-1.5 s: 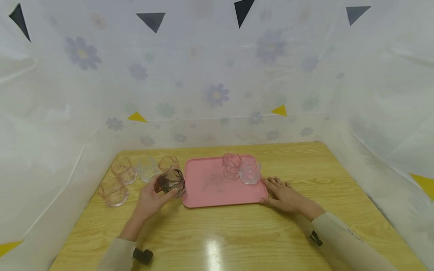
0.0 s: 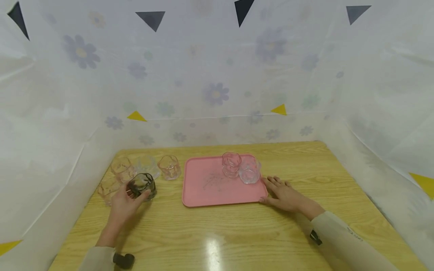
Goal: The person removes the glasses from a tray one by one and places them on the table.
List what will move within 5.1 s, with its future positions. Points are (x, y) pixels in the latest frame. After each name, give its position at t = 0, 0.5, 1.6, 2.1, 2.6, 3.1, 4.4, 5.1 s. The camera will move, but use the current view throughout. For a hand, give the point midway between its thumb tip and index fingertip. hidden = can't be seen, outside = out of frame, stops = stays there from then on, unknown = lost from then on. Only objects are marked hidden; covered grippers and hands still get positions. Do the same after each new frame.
pink tinted glass: (231, 165) (231, 165) (231, 165) (231, 165) (231, 165) (231, 165) (230, 166) (214, 167)
left hand: (144, 185) (142, 185) (165, 175) (196, 170) (219, 165) (226, 160) (234, 162) (219, 164)

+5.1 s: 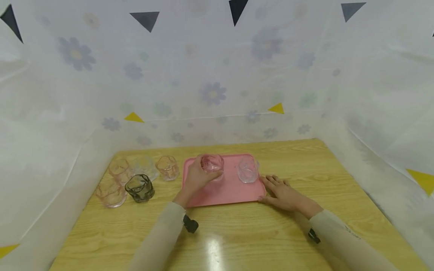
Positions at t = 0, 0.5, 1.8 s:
pink tinted glass: (212, 167) (190, 171) (169, 184)
left hand: (217, 163) (195, 169) (175, 181)

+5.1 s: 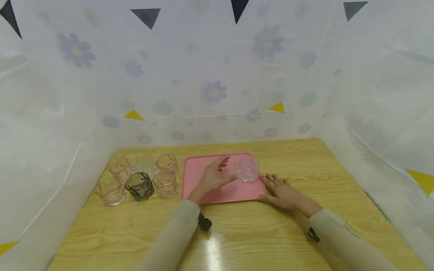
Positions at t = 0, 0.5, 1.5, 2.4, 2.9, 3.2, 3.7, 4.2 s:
clear glass: (248, 169) (248, 169) (248, 169) (231, 175) (209, 181) (196, 189) (166, 204) (139, 210)
left hand: (236, 166) (243, 166) (251, 166) (235, 172) (213, 180) (200, 187) (170, 200) (142, 206)

